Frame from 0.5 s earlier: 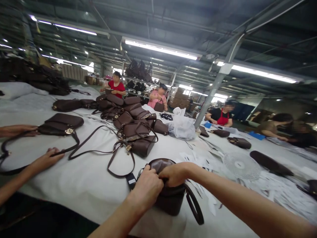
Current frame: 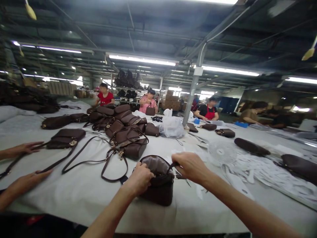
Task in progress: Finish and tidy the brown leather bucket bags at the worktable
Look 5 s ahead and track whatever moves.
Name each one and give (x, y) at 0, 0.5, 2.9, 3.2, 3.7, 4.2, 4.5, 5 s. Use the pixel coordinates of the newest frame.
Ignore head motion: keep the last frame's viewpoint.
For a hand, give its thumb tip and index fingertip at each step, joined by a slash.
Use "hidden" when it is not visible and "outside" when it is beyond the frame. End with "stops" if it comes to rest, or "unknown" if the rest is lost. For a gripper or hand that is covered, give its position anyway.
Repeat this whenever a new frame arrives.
brown leather bucket bag: (157, 183) (159, 186) (157, 194) (154, 193) (154, 191) (156, 198) (155, 199) (159, 194)
left hand: (149, 186)/(149, 184) (149, 165)/(153, 163) (175, 191)/(171, 187) (170, 187)/(167, 185) (167, 183)/(165, 183) (161, 176)/(157, 176) (156, 175)/(153, 174) (165, 177)/(159, 177)
right hand: (175, 167)/(173, 168) (158, 167)/(157, 156) unknown

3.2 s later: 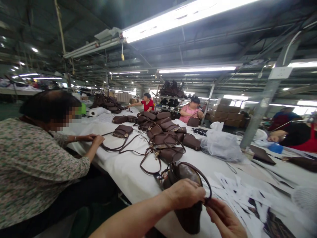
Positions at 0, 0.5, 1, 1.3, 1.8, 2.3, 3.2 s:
brown leather bucket bag: (185, 198) (185, 195) (186, 203) (185, 204) (191, 202) (189, 200) (189, 198)
left hand: (205, 201)/(202, 198) (202, 195)/(200, 194) (196, 185)/(191, 183) (190, 181)/(186, 178) (200, 187)/(193, 185) (194, 184)/(190, 181) (188, 177)/(184, 176)
right hand: (207, 209)/(208, 199) (189, 196)/(197, 195) (191, 197)/(194, 198) (194, 198)/(195, 200) (198, 202)/(199, 197) (198, 200)/(195, 198) (201, 197)/(197, 193)

